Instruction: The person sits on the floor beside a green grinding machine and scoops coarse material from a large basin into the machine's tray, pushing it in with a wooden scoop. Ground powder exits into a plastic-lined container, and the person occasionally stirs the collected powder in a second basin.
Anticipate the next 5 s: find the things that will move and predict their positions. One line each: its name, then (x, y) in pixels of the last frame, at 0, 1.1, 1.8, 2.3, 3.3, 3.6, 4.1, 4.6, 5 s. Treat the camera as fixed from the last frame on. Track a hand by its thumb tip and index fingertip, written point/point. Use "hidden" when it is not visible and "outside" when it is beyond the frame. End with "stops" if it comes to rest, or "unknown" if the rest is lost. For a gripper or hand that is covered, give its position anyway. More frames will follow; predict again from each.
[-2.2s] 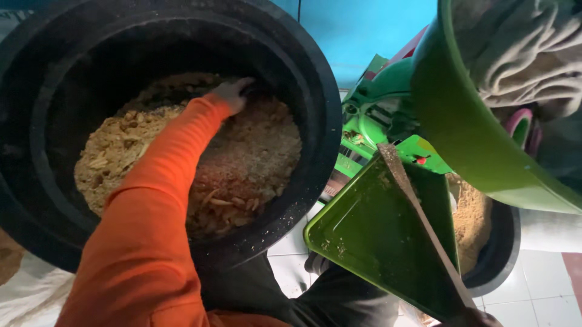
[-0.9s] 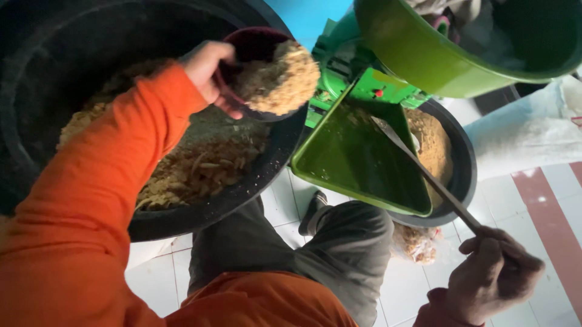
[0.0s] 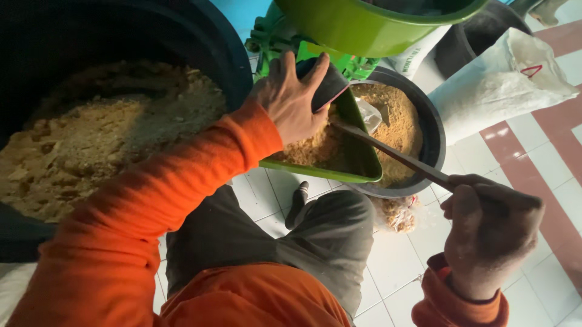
small maroon bowl: (322, 84) (314, 110) (312, 98) (273, 88) (92, 78) stops
long flat wooden stick: (409, 162) (383, 139) (392, 143) (373, 140) (386, 132) (363, 128) (357, 127) (352, 124) (351, 128)
left hand: (321, 108)/(320, 58) (308, 139)/(321, 86) (308, 135)/(325, 86) (266, 115)/(253, 62) (263, 138)/(269, 116) (300, 125)/(291, 127) (286, 138)/(288, 124) stops
right hand: (464, 193)/(485, 196) (395, 157)/(410, 157) (410, 165)/(425, 168) (381, 155)/(390, 154) (411, 151)/(423, 151) (376, 153)/(382, 150) (365, 147)/(372, 145) (359, 150)/(367, 148) (357, 152)/(366, 151)

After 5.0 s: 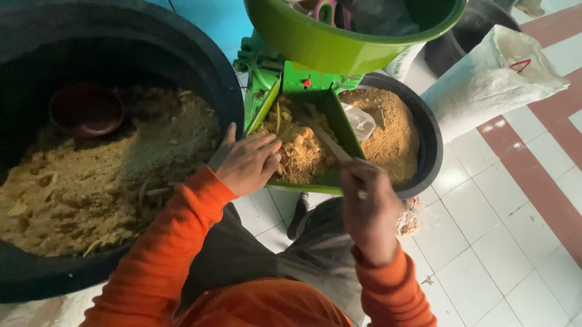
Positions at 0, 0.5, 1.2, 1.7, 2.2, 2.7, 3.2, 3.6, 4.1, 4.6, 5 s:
long flat wooden stick: (335, 148) (329, 147) (396, 162) (412, 170) (442, 195) (379, 144) (357, 137) (339, 118) (364, 134) (339, 121) (368, 142)
left hand: (274, 159)/(277, 144) (274, 160)/(276, 144) (295, 156)/(297, 130) (315, 176)/(314, 158) (334, 140)/(356, 128) (369, 149)/(372, 137) (365, 153)/(369, 144) (350, 159)/(351, 150) (363, 154)/(365, 144) (355, 156)/(357, 145) (361, 154)/(363, 143)
right hand: (343, 170)/(351, 169) (333, 170)/(338, 166) (473, 219)/(470, 223) (489, 228)/(487, 232) (458, 204)/(458, 206) (414, 153)/(410, 158) (386, 139)/(382, 143) (341, 102)/(336, 104) (385, 142)/(381, 142) (343, 104)/(330, 104) (394, 151)/(388, 150)

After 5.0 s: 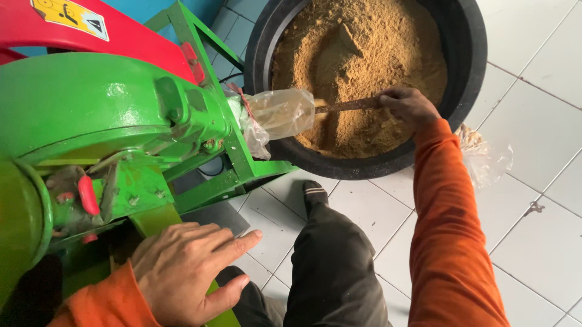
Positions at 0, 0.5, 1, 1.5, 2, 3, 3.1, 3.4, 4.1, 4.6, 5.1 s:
long flat wooden stick: (336, 107) (283, 115) (385, 111) (370, 106) (387, 151) outside outside outside outside outside outside
left hand: (241, 282)/(253, 233) (242, 279)/(253, 233) (245, 284)/(258, 237) (245, 282)/(256, 238) (235, 270)/(237, 228) outside outside outside (152, 235)/(162, 232) (131, 217)/(139, 214) (159, 228)/(162, 231)
right hand: (380, 97)/(374, 98) (285, 104)/(280, 104) (415, 131)/(416, 123) (382, 155)/(392, 136) (398, 184)/(404, 166) outside outside outside outside outside outside

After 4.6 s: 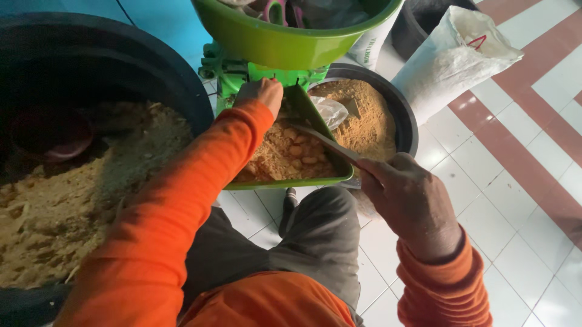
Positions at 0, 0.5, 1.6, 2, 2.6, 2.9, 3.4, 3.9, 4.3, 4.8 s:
long flat wooden stick: (336, 147) (315, 133) (294, 146) (296, 144) (324, 149) (310, 141) (311, 145) (321, 142) (299, 139) (346, 147)
left hand: (270, 93)/(269, 97) (253, 119)/(249, 124) (245, 142)/(239, 147) (247, 136)/(242, 141) (247, 115)/(244, 121) (239, 126)/(238, 130) (253, 114)/(252, 125) (256, 132)/(256, 136) (248, 132)/(248, 135) (267, 131)/(268, 135)
right hand: (361, 176)/(361, 163) (318, 152)/(313, 137) (302, 172)/(298, 158) (307, 178)/(305, 164) (331, 170)/(330, 159) (303, 159)/(302, 148) (315, 168)/(313, 154) (328, 159)/(325, 146) (296, 152)/(293, 139) (366, 162)/(360, 151)

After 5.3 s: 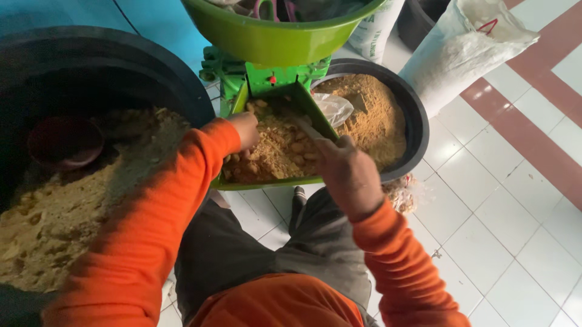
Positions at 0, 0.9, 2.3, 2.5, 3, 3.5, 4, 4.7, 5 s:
long flat wooden stick: (315, 135) (298, 149) (321, 137) (350, 144) (329, 137) (312, 140) (309, 143) (325, 133) (333, 143)
left hand: (251, 148)/(250, 149) (247, 139)/(243, 150) (255, 125)/(267, 121) (276, 129)/(286, 123) (267, 136)/(281, 132) (246, 136)/(243, 143) (239, 153)/(238, 152) (250, 119)/(249, 119) (268, 108)/(274, 102)
right hand: (323, 156)/(317, 141) (310, 175)/(304, 159) (326, 154)/(324, 139) (378, 174)/(373, 161) (337, 160)/(335, 149) (316, 161)/(311, 144) (326, 164)/(317, 148) (348, 161)/(345, 151) (348, 167)/(342, 152)

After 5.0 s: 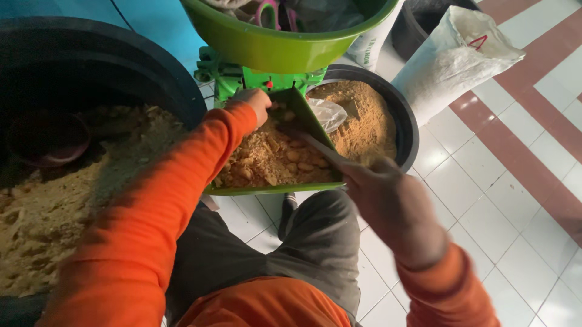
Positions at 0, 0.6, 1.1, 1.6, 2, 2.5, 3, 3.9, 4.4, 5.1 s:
long flat wooden stick: (329, 153) (311, 152) (357, 162) (310, 146) (309, 144) (286, 155) (291, 145) (303, 152) (334, 156) (304, 148)
left hand: (263, 112)/(270, 106) (243, 135)/(242, 134) (260, 145)/(259, 144) (246, 152)/(243, 148) (243, 157)/(239, 157) (249, 156)/(239, 156) (246, 148)/(241, 151) (233, 160)/(231, 160) (248, 125)/(243, 127) (234, 160)/(232, 161)
right hand: (342, 179)/(338, 163) (313, 173)/(312, 158) (388, 187)/(392, 181) (322, 172)/(320, 157) (321, 164)/(310, 149) (298, 177)/(296, 164) (295, 165)/(291, 155) (309, 176)/(306, 161) (364, 195)/(359, 180) (313, 173)/(310, 156)

